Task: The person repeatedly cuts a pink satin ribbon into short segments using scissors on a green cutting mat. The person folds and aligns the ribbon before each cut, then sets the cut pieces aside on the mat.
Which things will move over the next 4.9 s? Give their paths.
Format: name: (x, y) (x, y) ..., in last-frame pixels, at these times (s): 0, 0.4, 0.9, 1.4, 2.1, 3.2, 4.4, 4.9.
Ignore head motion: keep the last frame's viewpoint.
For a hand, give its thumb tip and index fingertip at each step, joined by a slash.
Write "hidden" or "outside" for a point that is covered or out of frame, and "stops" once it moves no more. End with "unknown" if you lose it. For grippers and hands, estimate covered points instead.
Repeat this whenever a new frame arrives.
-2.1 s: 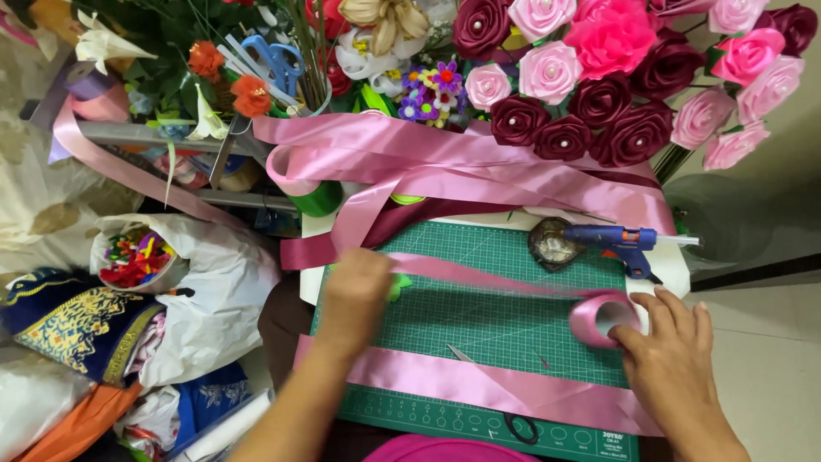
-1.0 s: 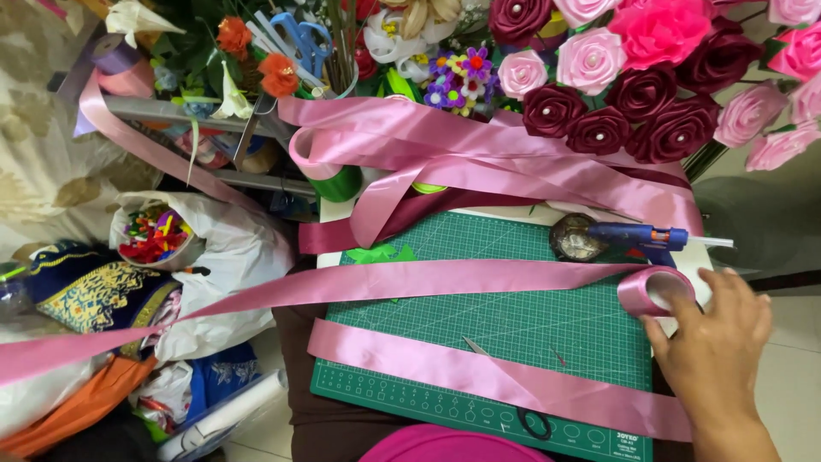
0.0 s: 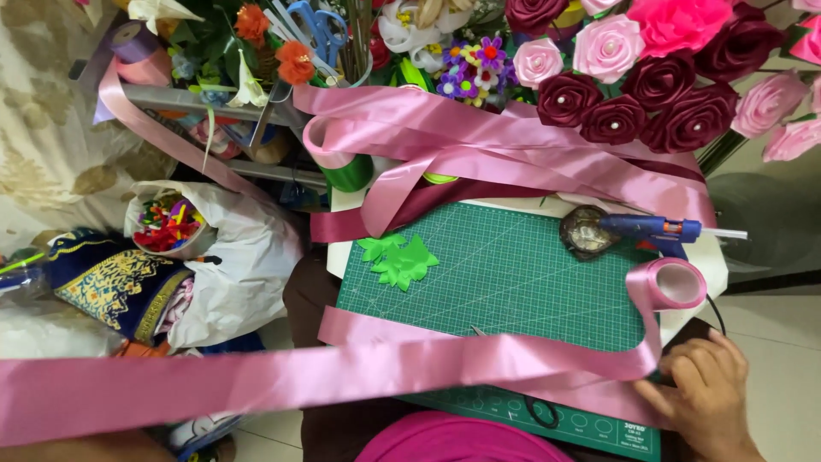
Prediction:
pink satin ribbon strip: (539, 388) (539, 388) (539, 388) (497, 374) (499, 397) (490, 367) (482, 381) (487, 379)
pink satin ribbon strip: (308, 377) (418, 352) (631, 384) (584, 380) (418, 358) (465, 336) (454, 337) (465, 328)
right hand: (635, 367)/(670, 372) (593, 401)/(588, 344) (640, 367)/(644, 352) (541, 370)/(536, 355) (435, 368)/(441, 372) (466, 335)/(467, 290) (446, 334)/(456, 328) (464, 325)/(487, 330)

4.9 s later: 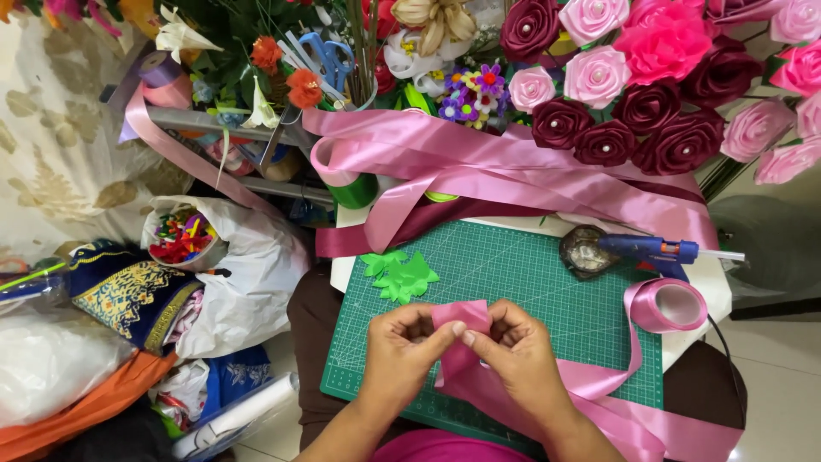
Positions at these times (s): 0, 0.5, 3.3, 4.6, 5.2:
pink satin ribbon strip: (462, 336) (459, 335) (294, 371) (342, 374) (434, 358)
left hand: (463, 326)/(457, 319) (456, 322)/(453, 322) (56, 378)/(36, 389) (164, 392)/(150, 383) (498, 359)/(489, 337)
right hand: (462, 334)/(484, 339) (458, 336)/(476, 336) (524, 347)/(521, 326) (513, 340)/(507, 325) (515, 342)/(504, 326)

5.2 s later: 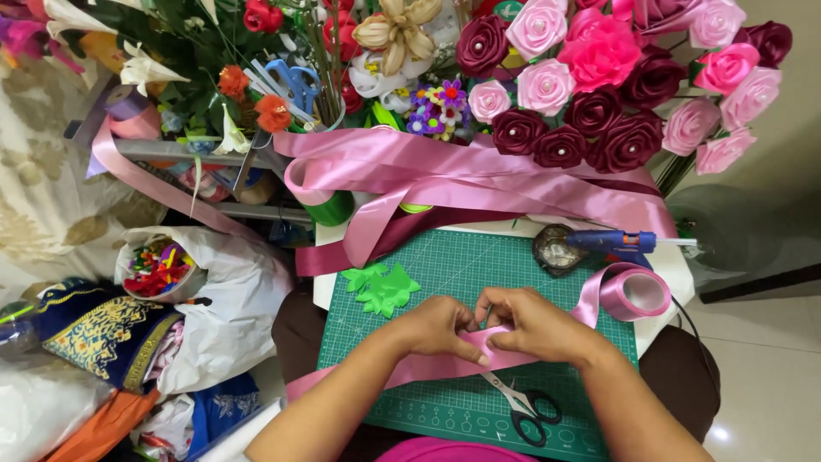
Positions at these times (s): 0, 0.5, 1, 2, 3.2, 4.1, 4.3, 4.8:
black-handled scissors: (520, 404) (520, 404) (527, 403) (540, 417) (520, 396) (519, 394) (517, 392) (512, 416)
pink satin ribbon strip: (417, 367) (416, 349) (402, 347) (406, 353) (417, 368) (418, 370) (418, 369) (400, 345)
left hand: (479, 362)/(469, 342) (475, 329)/(470, 325) (465, 313)/(469, 311) (475, 334)/(442, 322) (485, 347)/(460, 337) (489, 351)/(477, 349) (487, 351)/(466, 344) (453, 328)/(445, 325)
right hand: (492, 344)/(481, 329) (514, 356)/(520, 344) (542, 430)/(556, 422) (536, 446)/(523, 449) (525, 432)/(516, 424) (521, 429)/(521, 426) (516, 429)/(521, 427) (526, 441)/(526, 430)

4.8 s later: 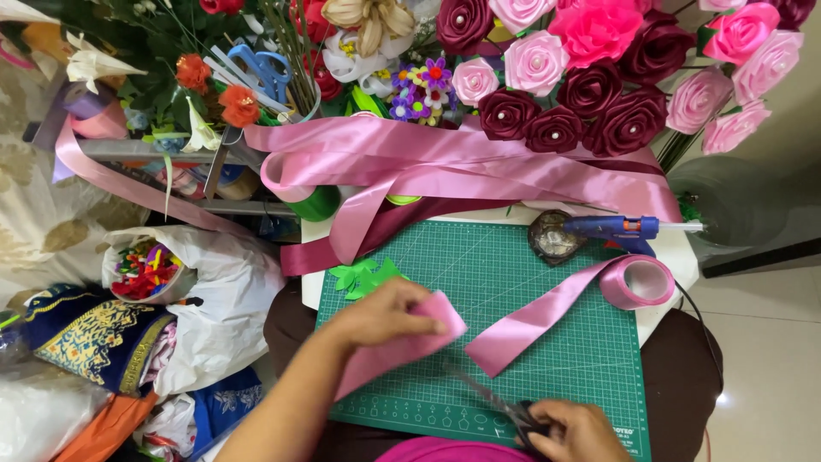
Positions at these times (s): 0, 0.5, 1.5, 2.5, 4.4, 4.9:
pink satin ribbon strip: hidden hidden hidden hidden (503, 436) (535, 324)
pink satin ribbon strip: (387, 350) (394, 363) (509, 300) (458, 158) (448, 160) hidden
left hand: (443, 329)/(435, 327) (449, 337)/(396, 333) (370, 349)/(377, 328) (306, 139)/(312, 145) (439, 420)/(436, 413) (464, 258)/(452, 190)
right hand: (525, 435)/(525, 423) (533, 420)/(532, 402) (691, 257)/(691, 246) (686, 154)/(691, 152) (758, 387)/(773, 368) (543, 369)/(533, 345)

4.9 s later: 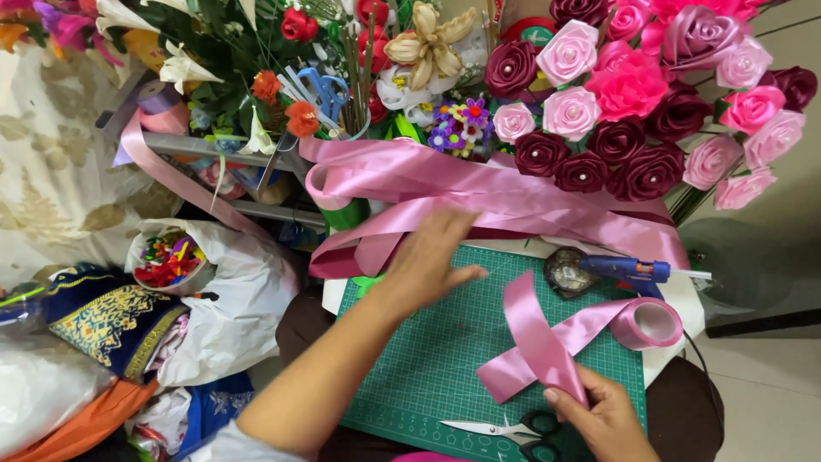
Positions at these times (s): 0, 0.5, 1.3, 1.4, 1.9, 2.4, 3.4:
pink satin ribbon strip: (544, 349) (549, 368) (554, 371) (554, 371) (555, 369) (555, 368) (578, 399)
maroon satin ribbon strip: (391, 254) (391, 254) (391, 254) (391, 254) (391, 254) (411, 247) (387, 259)
left hand: (485, 276)/(481, 213) (421, 239)/(449, 147) (404, 183)/(425, 156) (403, 188)/(419, 164) (407, 188)/(412, 188) (391, 216)/(397, 195) (513, 385)/(490, 347)
right hand: (549, 393)/(540, 370) (547, 406)/(542, 396) (551, 402)/(550, 402) (551, 401)/(551, 402) (553, 400)/(553, 403) (552, 398)/(550, 401) (593, 415)/(596, 405)

